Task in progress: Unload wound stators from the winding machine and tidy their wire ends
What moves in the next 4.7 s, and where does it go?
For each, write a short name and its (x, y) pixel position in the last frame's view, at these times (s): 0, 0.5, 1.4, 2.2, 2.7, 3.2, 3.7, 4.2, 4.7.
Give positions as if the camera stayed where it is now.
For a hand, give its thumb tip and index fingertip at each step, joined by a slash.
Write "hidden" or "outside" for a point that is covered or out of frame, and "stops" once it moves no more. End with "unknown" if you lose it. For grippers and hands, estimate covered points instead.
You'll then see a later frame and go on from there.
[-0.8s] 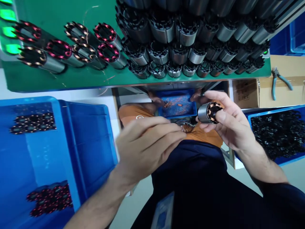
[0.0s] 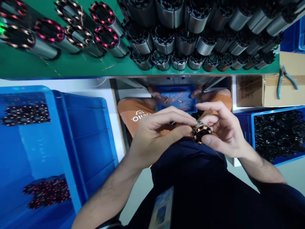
copper-wound steel stator: (202, 132) (198, 129) (194, 128) (192, 136) (188, 126) (185, 130) (181, 126) (192, 133) (192, 141)
left hand: (191, 127)/(194, 124) (193, 130)/(193, 130) (197, 147)/(185, 113) (196, 138)/(199, 124) (201, 130)/(192, 116) (203, 129)/(189, 126) (194, 131)/(196, 125) (190, 137)/(186, 123) (195, 146)/(201, 137)
right hand: (202, 144)/(197, 106) (196, 140)/(194, 110) (193, 139)/(192, 104) (218, 123)/(213, 118) (202, 132)/(203, 130) (193, 133)/(190, 117) (194, 130)/(193, 128) (201, 137)/(204, 137) (213, 142)/(206, 136)

